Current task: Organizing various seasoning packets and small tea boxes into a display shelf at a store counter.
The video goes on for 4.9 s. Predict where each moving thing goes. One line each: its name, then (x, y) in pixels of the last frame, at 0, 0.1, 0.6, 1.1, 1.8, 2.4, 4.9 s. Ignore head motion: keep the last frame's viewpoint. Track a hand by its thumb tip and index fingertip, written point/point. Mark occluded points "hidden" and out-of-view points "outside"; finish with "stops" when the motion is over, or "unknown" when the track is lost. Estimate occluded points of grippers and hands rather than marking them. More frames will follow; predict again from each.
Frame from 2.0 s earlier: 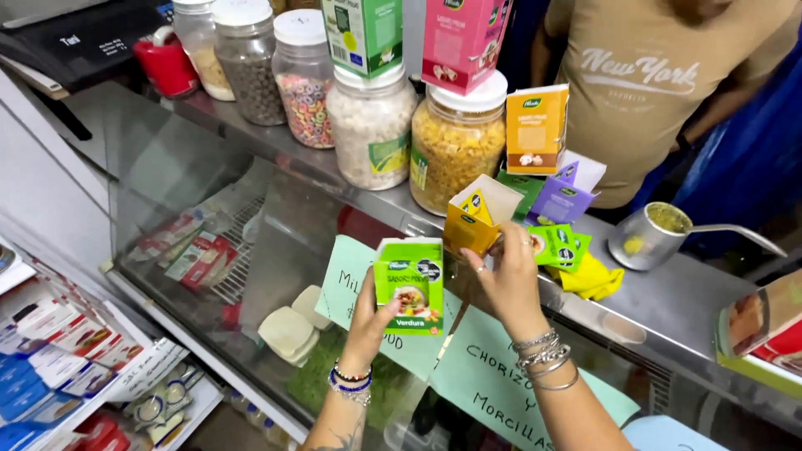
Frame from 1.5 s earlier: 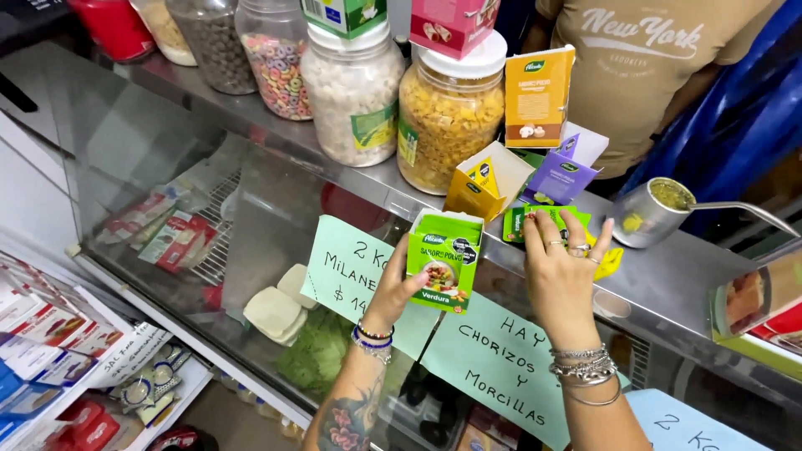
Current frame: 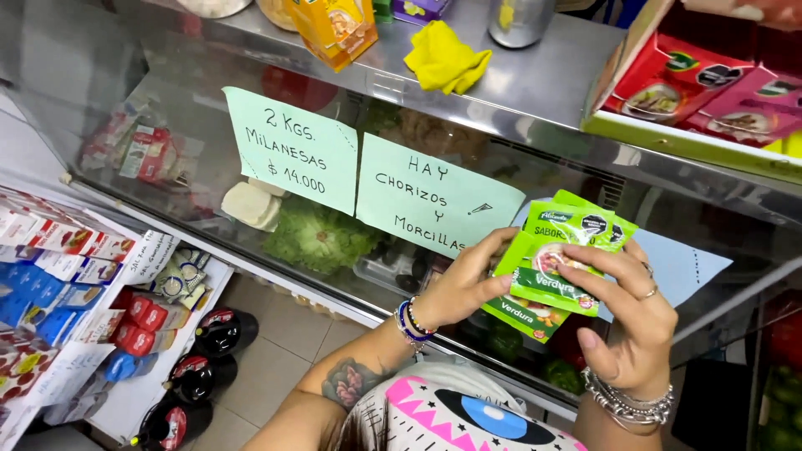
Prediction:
lime green Verdura box: (529, 294) (541, 302) (576, 276) (608, 284) (632, 272) outside outside
bunch of green Verdura packets: (570, 251) (586, 251) (629, 245) (672, 235) (792, 209) outside hidden
left hand: (514, 279)/(525, 234) (528, 287)/(536, 240) (588, 286)/(569, 226) (611, 292)/(607, 231) (629, 281)/(621, 233) (765, 226)/(780, 149) (484, 123)/outside
right hand: (581, 328)/(564, 270) (597, 293)/(582, 271) (612, 269)/(666, 199) (638, 234)/(686, 187) (697, 271)/(676, 251) outside (664, 285)/(664, 272)

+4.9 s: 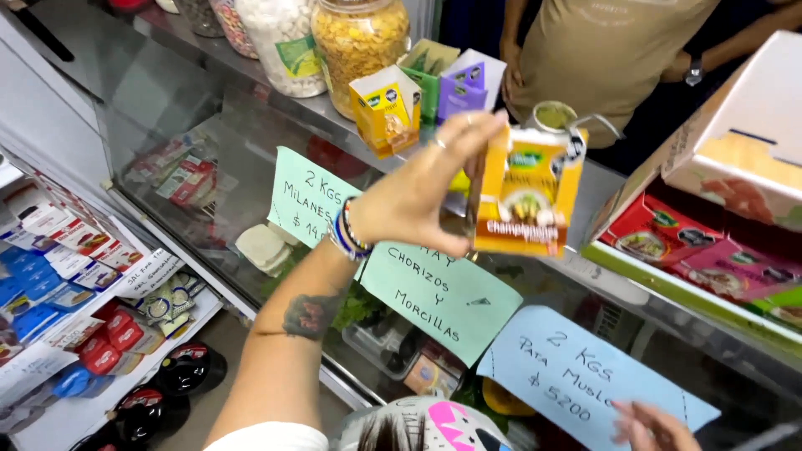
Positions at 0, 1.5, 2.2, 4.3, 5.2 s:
orange Champignones box: (526, 190) (635, 380) outside hidden hidden
purple seasoning box: (467, 90) (467, 90) (467, 90) (528, 217) (566, 361)
left hand: (481, 237)/(498, 121) (645, 324)/(650, 305) outside (494, 191)/(474, 210) (500, 360)/(526, 370)
right hand: (632, 423)/(634, 409) (616, 429)/(651, 381) outside (658, 426)/(678, 401) (538, 392)/(579, 348)

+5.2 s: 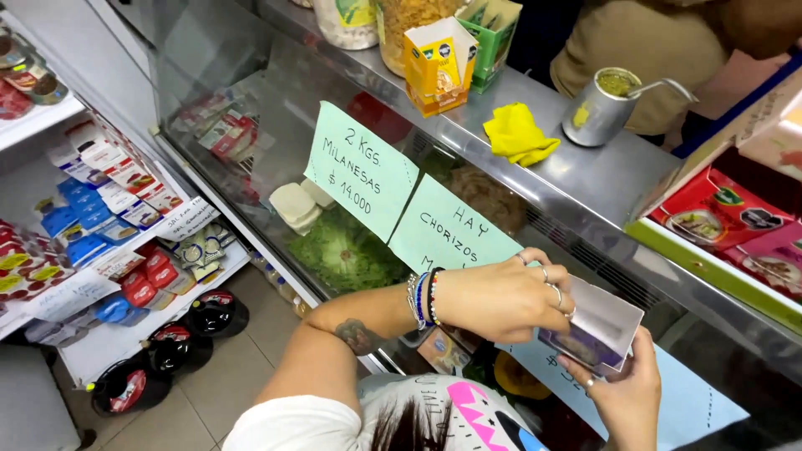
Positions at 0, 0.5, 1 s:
purple seasoning box: (594, 328) (733, 355) outside
left hand: (527, 317)/(553, 330) (562, 304)/(588, 297) (552, 308)/(565, 307)
right hand: (560, 356)/(608, 320) (691, 385)/(742, 374) outside

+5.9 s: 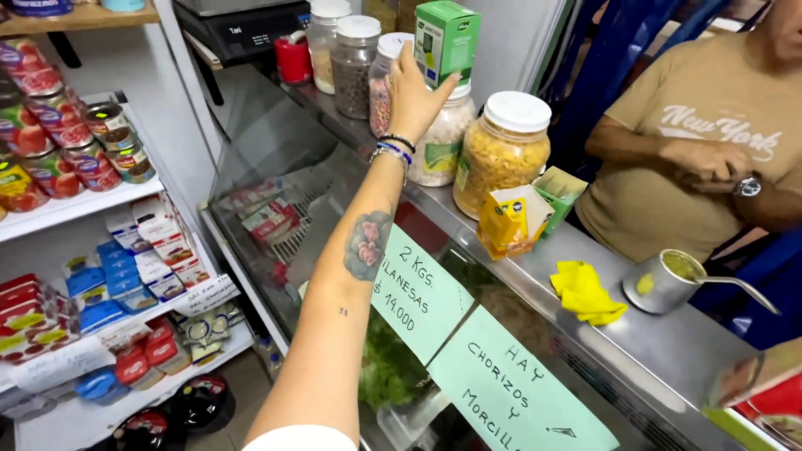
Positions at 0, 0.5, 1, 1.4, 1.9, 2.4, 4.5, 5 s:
yellow seasoning box: (511, 222) (521, 224) (578, 363) outside outside outside hidden hidden
left hand: (457, 76)/(408, 39) (528, 251)/(490, 196) (563, 387)/(563, 323) outside outside outside outside (547, 215)/(560, 201)

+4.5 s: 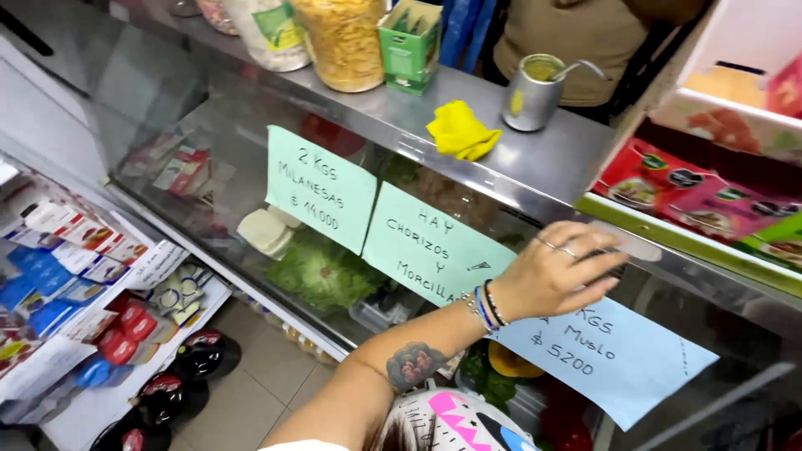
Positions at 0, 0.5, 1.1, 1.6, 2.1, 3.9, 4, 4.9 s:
open green Finas Hierbas box: (411, 46) (410, 37) (436, 247) (503, 333) (533, 356) hidden (627, 268) outside
sealed green Finas Hierbas box: hidden hidden hidden hidden hidden outside outside (575, 277)
left hand: (614, 275)/(627, 254) (397, 54)/(404, 31) (407, 193)/(413, 190) (490, 316)/(495, 291) (537, 297)/(547, 311) outside outside (558, 304)/(612, 240)

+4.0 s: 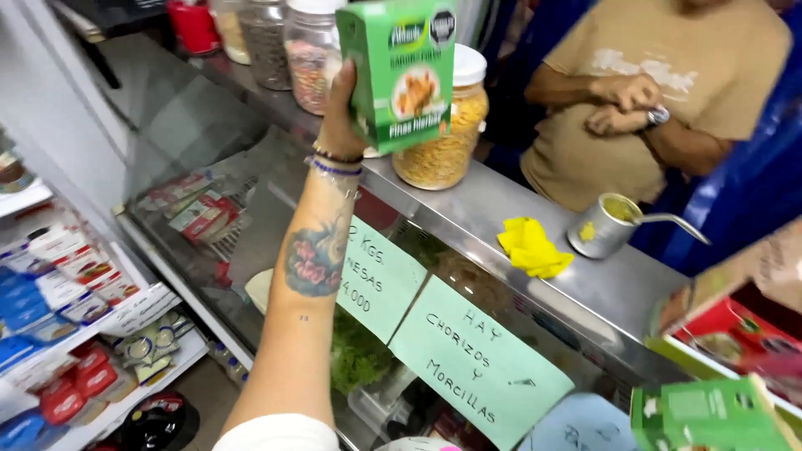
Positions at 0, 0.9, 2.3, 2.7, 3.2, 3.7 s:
open green Finas Hierbas box: (708, 417) outside outside outside stops
sealed green Finas Hierbas box: (401, 73) (675, 427) (665, 398) outside outside outside
left hand: (357, 73)/(396, 47) outside/(708, 390) (651, 421)/(718, 373) outside/(721, 420) outside (567, 298)/(557, 266)
right hand: (708, 436)/(779, 413) outside outside outside outside outside

